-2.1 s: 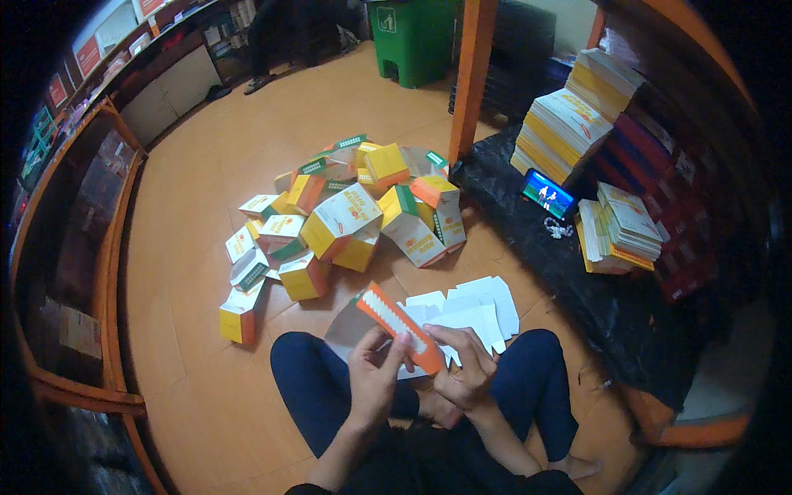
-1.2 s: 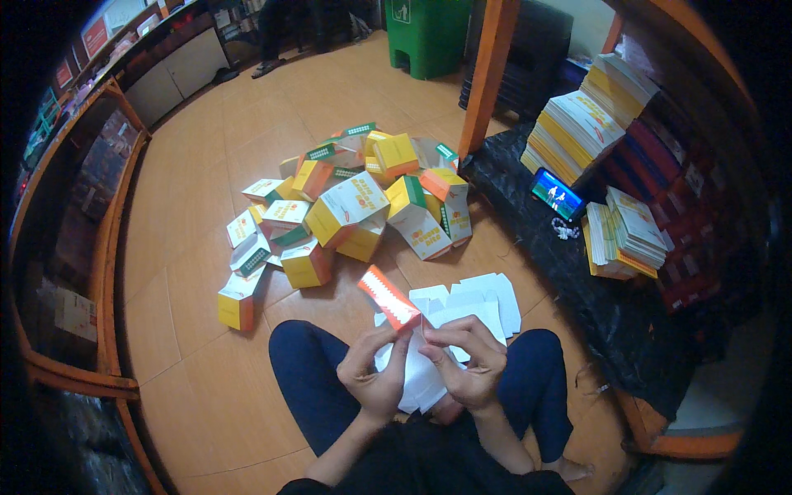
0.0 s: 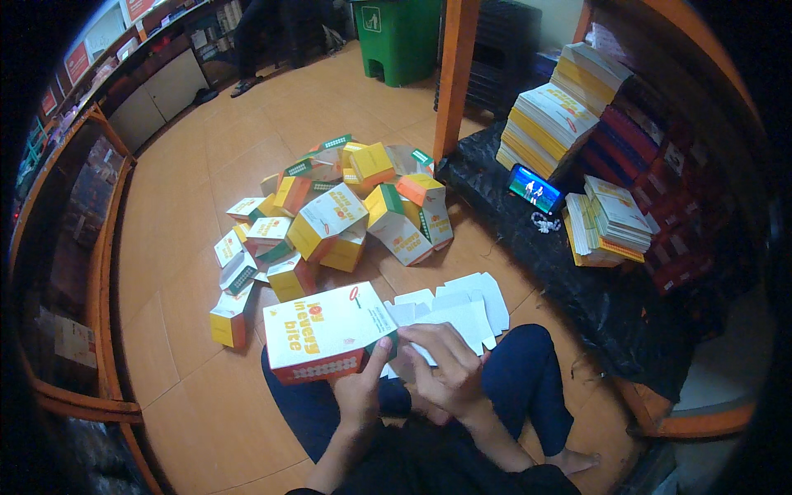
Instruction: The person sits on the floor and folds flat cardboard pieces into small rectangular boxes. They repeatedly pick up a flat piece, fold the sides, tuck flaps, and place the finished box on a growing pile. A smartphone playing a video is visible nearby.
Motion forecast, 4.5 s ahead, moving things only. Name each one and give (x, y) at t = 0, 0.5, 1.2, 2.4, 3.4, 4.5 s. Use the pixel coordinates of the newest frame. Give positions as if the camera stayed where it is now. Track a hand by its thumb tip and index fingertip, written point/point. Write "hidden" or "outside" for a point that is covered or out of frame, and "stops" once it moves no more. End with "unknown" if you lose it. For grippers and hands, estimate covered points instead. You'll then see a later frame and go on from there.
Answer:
printed cardboard food box: (340, 334) (351, 367) (345, 364) (371, 358) (350, 364) (407, 354)
left hand: (387, 347)/(364, 327) (394, 369)/(379, 348) (385, 374)/(377, 352) (390, 363)/(381, 346) (395, 354)/(395, 340) (372, 392)/(388, 369)
right hand: (411, 350)/(409, 335) (407, 362)/(413, 348) (401, 357)/(404, 348) (406, 348)/(412, 308) (412, 348)/(409, 328) (418, 314)/(412, 304)

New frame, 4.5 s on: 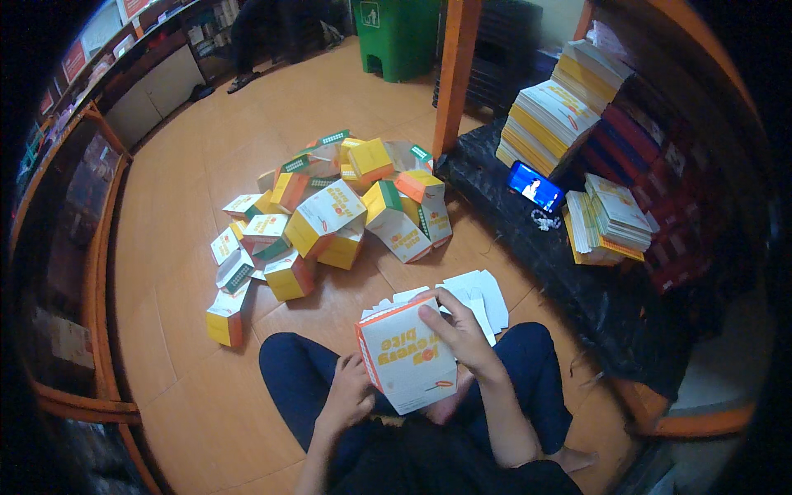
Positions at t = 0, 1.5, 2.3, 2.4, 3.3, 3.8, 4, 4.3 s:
printed cardboard food box: (407, 354) (386, 391) (360, 162) stops
printed cardboard food box: (427, 303) (427, 303) (427, 303) (427, 303) (427, 303) (398, 330) (395, 330) (351, 328)
left hand: (371, 391)/(387, 368) (353, 368)/(357, 374) (360, 347)/(367, 335) (363, 347)/(371, 338) (368, 346)/(376, 339) (368, 345)/(376, 339) (371, 346)/(374, 336) (365, 337)/(359, 322)
right hand: (418, 314)/(412, 303) (402, 374)/(391, 345) (397, 312)/(392, 286) (402, 315)/(395, 291) (419, 327)/(409, 305) (407, 330)/(397, 299) (406, 324)/(400, 310) (407, 320)/(398, 305)

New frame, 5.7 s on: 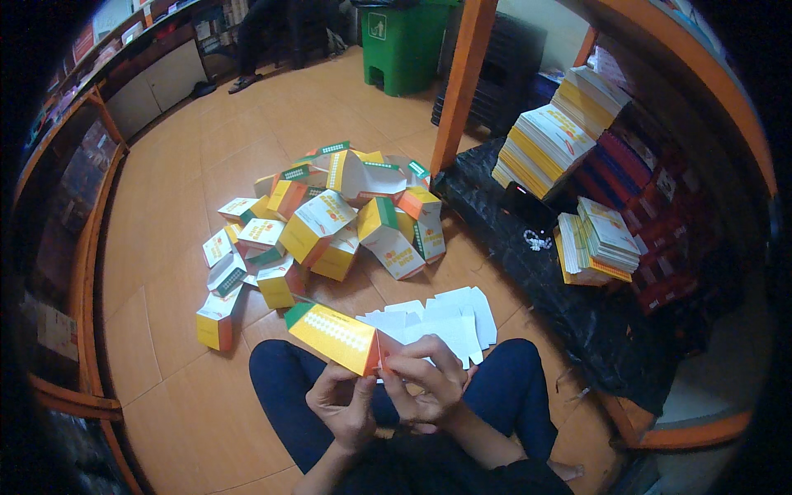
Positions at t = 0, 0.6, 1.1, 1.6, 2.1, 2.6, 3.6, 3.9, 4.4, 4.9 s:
printed cardboard food box: (353, 344) (341, 350) (333, 344) (359, 339) (348, 340) (346, 313) (323, 352) (331, 345) (383, 356) (390, 376)
left hand: (370, 374)/(362, 372) (384, 369)/(372, 344) (365, 362)/(348, 347) (373, 364)/(373, 344) (356, 352)/(337, 327) (411, 381)/(403, 360) (368, 363)/(370, 354) (357, 361)/(348, 338) (337, 352)/(353, 321) (358, 356)/(348, 349)
right hand: (379, 372)/(388, 361) (382, 364)/(383, 328) (409, 357)/(402, 331) (392, 358)/(395, 345) (369, 387)/(368, 348) (417, 340)/(419, 339) (390, 362)/(389, 355) (385, 373)/(373, 354) (404, 350)/(410, 340) (402, 367)/(407, 357)

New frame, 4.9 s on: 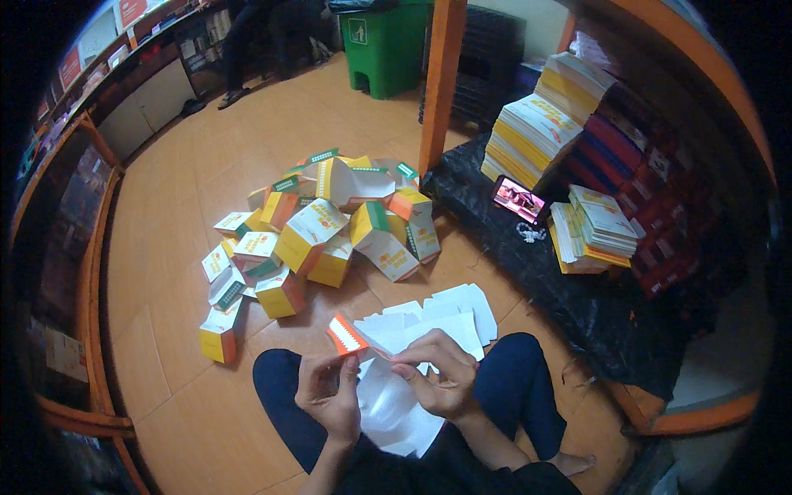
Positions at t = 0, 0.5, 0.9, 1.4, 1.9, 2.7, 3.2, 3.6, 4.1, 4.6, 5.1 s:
printed cardboard food box: (384, 377) (359, 369) (342, 352) (313, 354) (317, 374) (311, 351) (331, 365) (323, 364) (347, 357) (354, 365) (350, 365)
left hand: (352, 359)/(342, 354) (362, 372)/(355, 369) (336, 375)/(335, 366) (352, 364)/(318, 338) (372, 385)/(352, 361) (372, 376)/(359, 356) (385, 405)/(365, 365) (397, 392)/(368, 356) (384, 370)/(384, 361) (395, 367)/(393, 345) (392, 373)/(397, 361)
right hand: (394, 368)/(398, 358) (373, 375)/(373, 363) (364, 380)/(337, 355) (384, 370)/(381, 345) (386, 381)/(389, 364) (374, 370)/(372, 332) (373, 354)/(371, 332) (398, 353)/(391, 323) (410, 357)/(401, 338) (406, 361)/(408, 348) (407, 359)/(417, 357)

